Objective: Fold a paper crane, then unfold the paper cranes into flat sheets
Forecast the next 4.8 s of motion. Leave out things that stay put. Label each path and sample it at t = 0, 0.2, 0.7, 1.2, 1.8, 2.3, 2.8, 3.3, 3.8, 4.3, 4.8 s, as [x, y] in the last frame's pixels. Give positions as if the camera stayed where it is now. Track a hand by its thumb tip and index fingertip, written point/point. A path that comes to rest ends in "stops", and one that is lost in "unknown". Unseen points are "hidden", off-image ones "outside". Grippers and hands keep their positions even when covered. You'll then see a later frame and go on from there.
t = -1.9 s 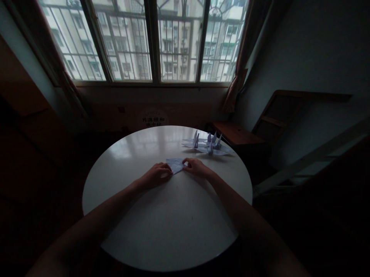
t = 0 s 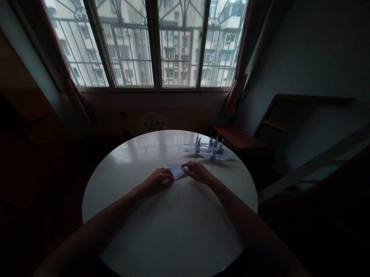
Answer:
folded pale lavender paper: [177, 171] [176, 171] [177, 170] [177, 169] [177, 170] [177, 170] [177, 169] [177, 170] [178, 176] [179, 179] [177, 177]
right hand: [183, 171]/[181, 168] [182, 177]/[179, 175] [182, 174]/[180, 174] [181, 177]/[188, 181] [185, 171]/[182, 169] [184, 172]/[184, 174] unknown

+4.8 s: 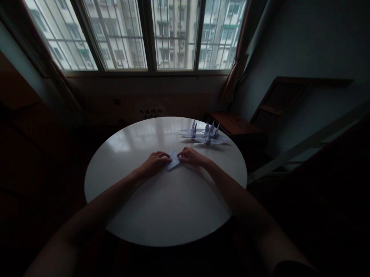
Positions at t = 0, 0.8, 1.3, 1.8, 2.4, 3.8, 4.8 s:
left hand: [168, 163]/[173, 162] [165, 166]/[174, 159] [168, 166]/[169, 164] [168, 160]/[167, 164] [168, 160]/[165, 164] [169, 161]/[167, 163] [169, 162]/[172, 161]

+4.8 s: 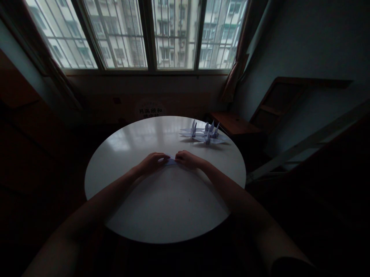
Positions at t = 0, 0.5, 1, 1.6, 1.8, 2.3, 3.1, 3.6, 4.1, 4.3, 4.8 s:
left hand: [168, 161]/[171, 160] [169, 162]/[174, 160] [170, 165]/[175, 160] [170, 170]/[177, 161] [170, 170]/[176, 162] [170, 166]/[173, 163] [171, 170]/[175, 164] [169, 166]/[167, 168] [169, 166]/[169, 165] [169, 165]/[171, 163] [167, 162]/[173, 160]
right hand: [175, 161]/[176, 163] [178, 160]/[178, 162] [179, 159]/[180, 159] [179, 159]/[180, 159] [179, 158]/[180, 159] [179, 158]/[180, 159] [179, 158]/[182, 159] [179, 160]/[182, 160] [179, 160]/[182, 160] [178, 160]/[182, 159] [181, 153]/[177, 152]

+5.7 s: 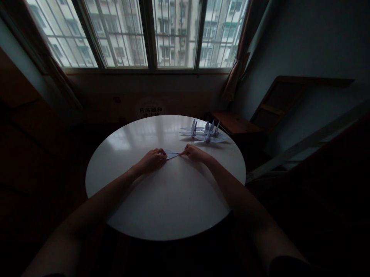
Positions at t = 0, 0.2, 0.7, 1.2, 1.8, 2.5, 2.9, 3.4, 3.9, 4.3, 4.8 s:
right hand: [186, 154]/[179, 155] [184, 151]/[178, 152] [179, 158]/[176, 157] [186, 157]/[179, 156] [181, 157]/[174, 157] [186, 149]/[181, 151] [178, 157]/[172, 158] [180, 153]/[173, 153] [180, 155]/[172, 154] [180, 155]/[172, 155] [177, 158]/[172, 156]

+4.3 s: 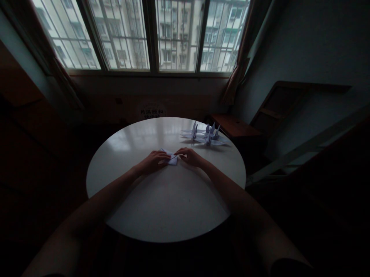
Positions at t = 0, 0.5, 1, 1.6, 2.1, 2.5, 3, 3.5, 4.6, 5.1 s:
left hand: [168, 164]/[172, 160] [169, 168]/[174, 161] [170, 165]/[174, 162] [168, 161]/[173, 152] [169, 162]/[172, 162] [168, 161]/[173, 160] [168, 159]/[171, 160] [169, 158]/[172, 159] [168, 161]/[171, 152] [166, 157]/[170, 147]
right hand: [180, 156]/[173, 157] [177, 160]/[172, 158] [174, 165]/[172, 162] [175, 160]/[174, 161] [175, 160]/[173, 160] [174, 160]/[171, 160] [170, 166]/[168, 163] [174, 161]/[177, 162] [175, 161]/[177, 157] [179, 156]/[176, 150]

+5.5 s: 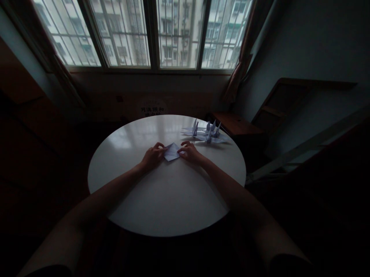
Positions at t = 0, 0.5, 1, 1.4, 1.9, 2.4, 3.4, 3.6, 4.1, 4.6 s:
folded pale lavender paper: [172, 152] [172, 152] [171, 155] [171, 158] stops
left hand: [163, 154]/[169, 151] [168, 157]/[168, 152] [165, 157]/[168, 159] [165, 159]/[170, 154] [167, 163]/[170, 154] [168, 164]/[172, 154] [168, 157]/[165, 161] [168, 158]/[165, 161] [168, 158]/[166, 159] [170, 157]/[171, 154]
right hand: [179, 155]/[177, 154] [178, 155]/[177, 155] [175, 157]/[175, 158] [175, 161]/[173, 158] [177, 161]/[174, 157] [180, 156]/[173, 150] [179, 155]/[177, 156] [178, 156]/[179, 159] [174, 156]/[171, 151] [176, 155]/[174, 141]

